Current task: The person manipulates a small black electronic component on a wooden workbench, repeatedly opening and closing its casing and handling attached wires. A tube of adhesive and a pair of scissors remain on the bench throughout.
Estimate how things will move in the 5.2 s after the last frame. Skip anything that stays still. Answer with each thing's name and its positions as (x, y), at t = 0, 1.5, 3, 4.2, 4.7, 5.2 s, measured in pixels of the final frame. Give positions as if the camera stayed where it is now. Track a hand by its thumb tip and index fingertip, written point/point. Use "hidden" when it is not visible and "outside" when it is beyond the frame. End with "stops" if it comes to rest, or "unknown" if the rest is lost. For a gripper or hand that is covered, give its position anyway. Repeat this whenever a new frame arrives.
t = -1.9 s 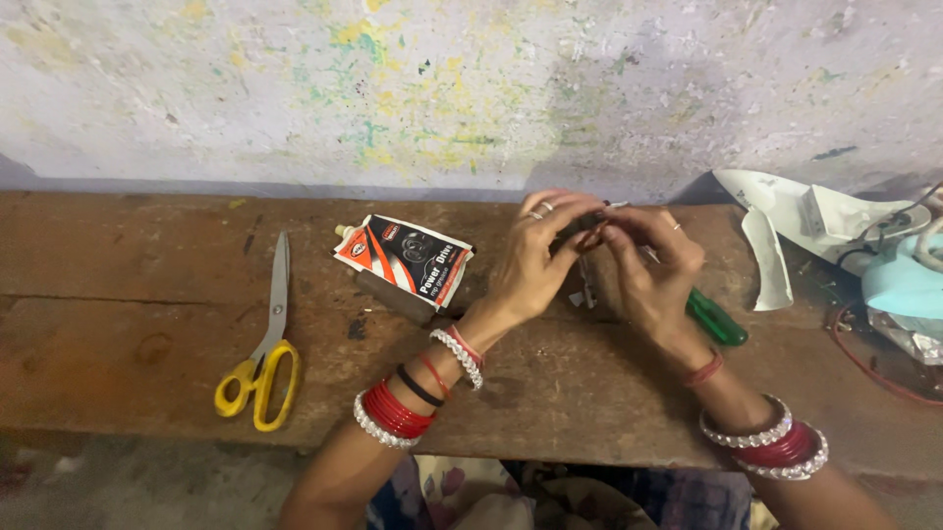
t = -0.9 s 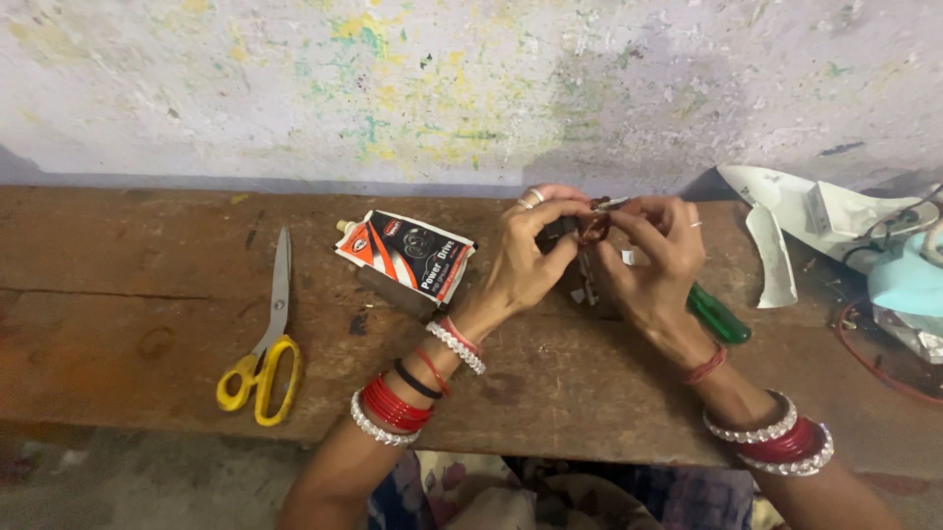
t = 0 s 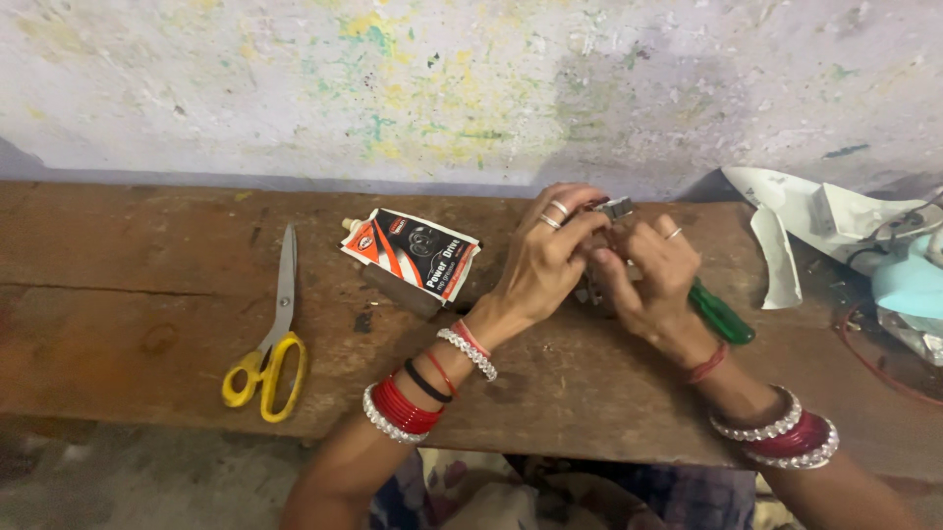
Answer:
black motor stator with metal shaft and copper wire: (592, 218) (593, 221) (571, 202) stops
left hand: (580, 242)/(598, 219) (576, 233)/(594, 203) (561, 222)/(561, 184) (564, 215)/(575, 169) (576, 211)/(576, 180) (576, 211)/(578, 181)
right hand: (599, 247)/(605, 243) (590, 263)/(594, 257) (610, 209)/(612, 182) (594, 226)/(587, 226) (580, 216)/(583, 223) (584, 216)/(589, 211)

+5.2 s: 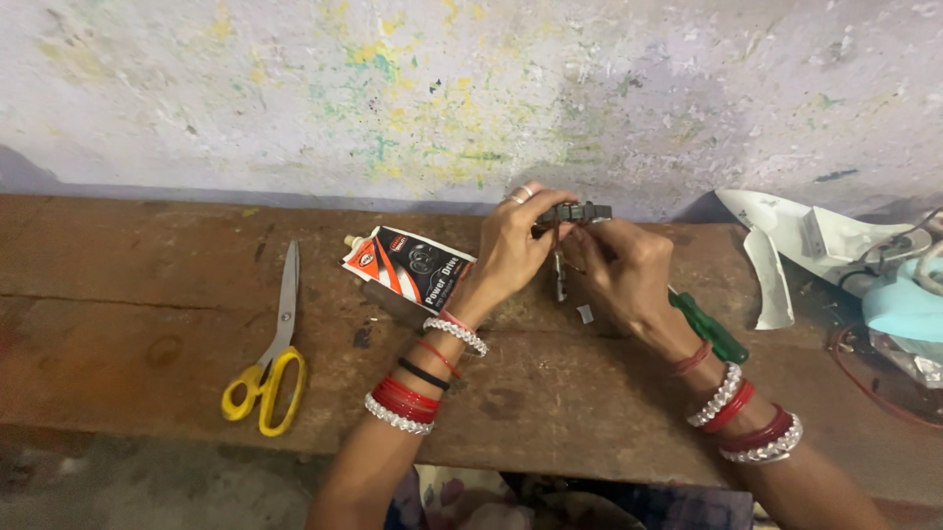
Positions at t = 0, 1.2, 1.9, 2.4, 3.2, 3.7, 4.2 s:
right hand: (578, 230)/(582, 225) (595, 215)/(593, 208) (606, 229)/(589, 236) (593, 212)/(587, 213) (606, 226)/(606, 236) (600, 210)/(596, 213) (603, 201)/(589, 198)

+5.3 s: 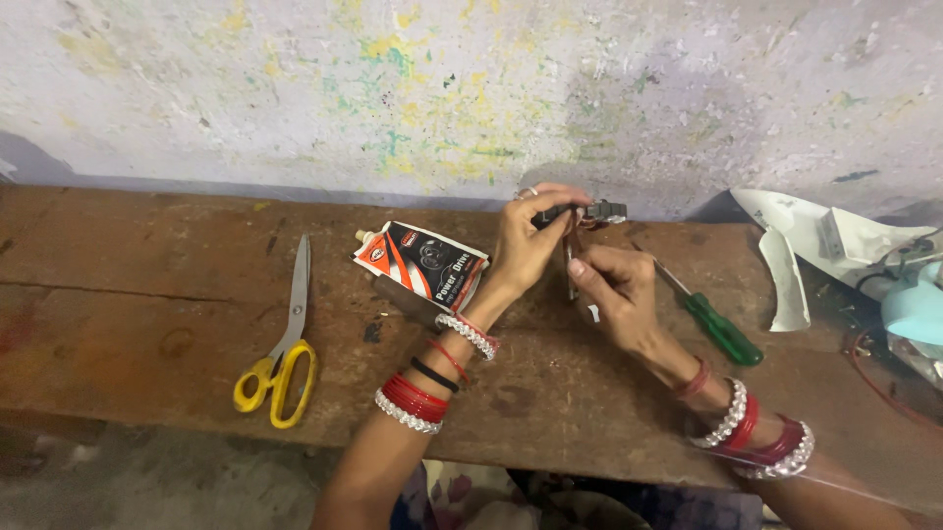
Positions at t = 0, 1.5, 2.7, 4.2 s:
left hand: (571, 217)/(585, 203) (577, 228)/(578, 202) (564, 228)/(565, 199) (584, 230)/(587, 201)
right hand: (573, 264)/(580, 287) (600, 238)/(594, 255) (610, 226)/(604, 248) (633, 209)/(619, 211)

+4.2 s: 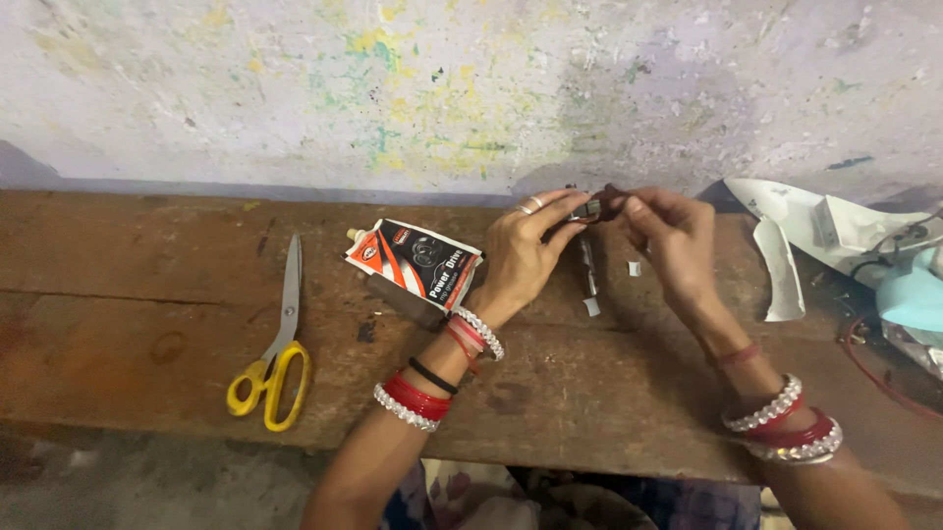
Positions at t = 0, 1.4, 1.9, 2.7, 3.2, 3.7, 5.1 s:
black motor stator with metal shaft and copper wire: (585, 211) (573, 215) (563, 221) (567, 222) (567, 223) (568, 215) (577, 223)
left hand: (579, 224)/(582, 194) (579, 230)/(577, 200) (581, 232)/(565, 209) (537, 184)/(542, 194) (513, 131)/(516, 149) (544, 120)/(553, 137) (584, 204)/(582, 205)
right hand: (628, 201)/(615, 203) (601, 214)/(601, 235) (623, 171)/(586, 183) (591, 219)/(587, 198) (597, 221)/(595, 202) (594, 225)/(597, 210) (603, 150)/(597, 150)

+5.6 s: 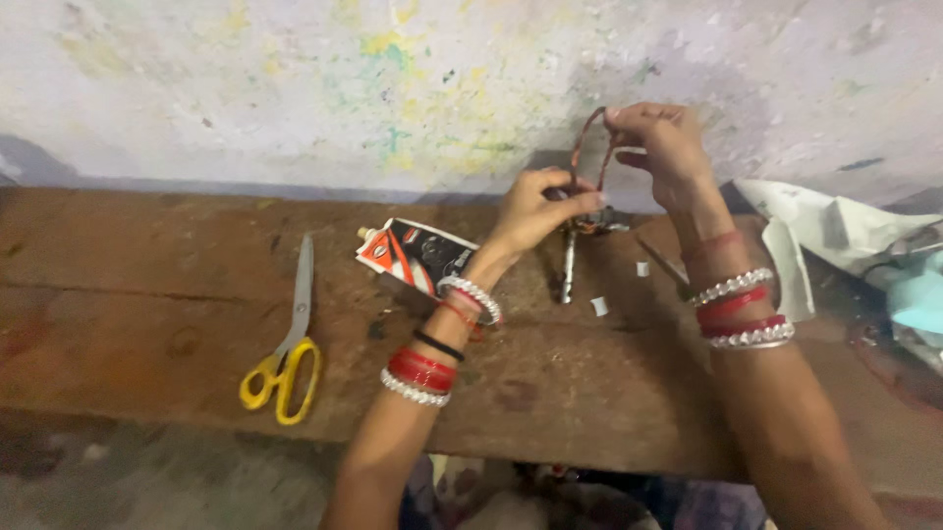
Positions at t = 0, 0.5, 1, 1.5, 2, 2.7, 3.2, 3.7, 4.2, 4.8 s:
left hand: (596, 202)/(590, 197) (577, 194)/(585, 195) (580, 195)/(582, 199) (582, 197)/(580, 201) (578, 189)/(584, 197) (592, 208)/(581, 209) (577, 191)/(585, 194) (580, 193)/(587, 197) (581, 204)/(589, 199) (592, 204)/(595, 198)
right hand: (612, 112)/(610, 123) (577, 184)/(571, 178) (580, 155)/(589, 156) (586, 117)/(588, 117) (597, 195)/(590, 186) (607, 132)/(607, 133) (648, 118)/(655, 129) (611, 217)/(610, 198) (606, 226)/(619, 197) (602, 230)/(614, 203)

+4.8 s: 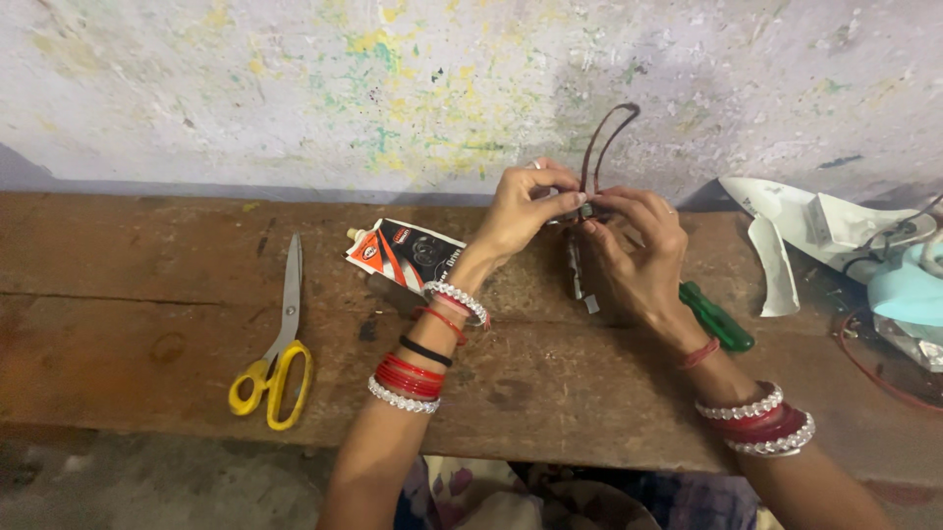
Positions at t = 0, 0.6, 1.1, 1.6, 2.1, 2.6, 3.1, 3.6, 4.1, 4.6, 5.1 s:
left hand: (579, 200)/(581, 194) (567, 195)/(585, 165) (592, 238)/(601, 191) (588, 234)/(595, 193) (582, 227)/(588, 196) (574, 206)/(577, 198) (572, 200)/(572, 175) (574, 185)/(570, 187) (564, 183)/(562, 186) (568, 187)/(560, 187) (567, 191)/(562, 197)
right hand: (589, 226)/(600, 198) (589, 210)/(590, 204) (604, 209)/(613, 207) (643, 206)/(629, 214) (659, 221)/(639, 260) (597, 239)/(609, 228) (592, 228)/(596, 221) (571, 226)/(580, 238) (586, 252)/(595, 269) (554, 244)/(585, 245) (573, 215)/(591, 233)

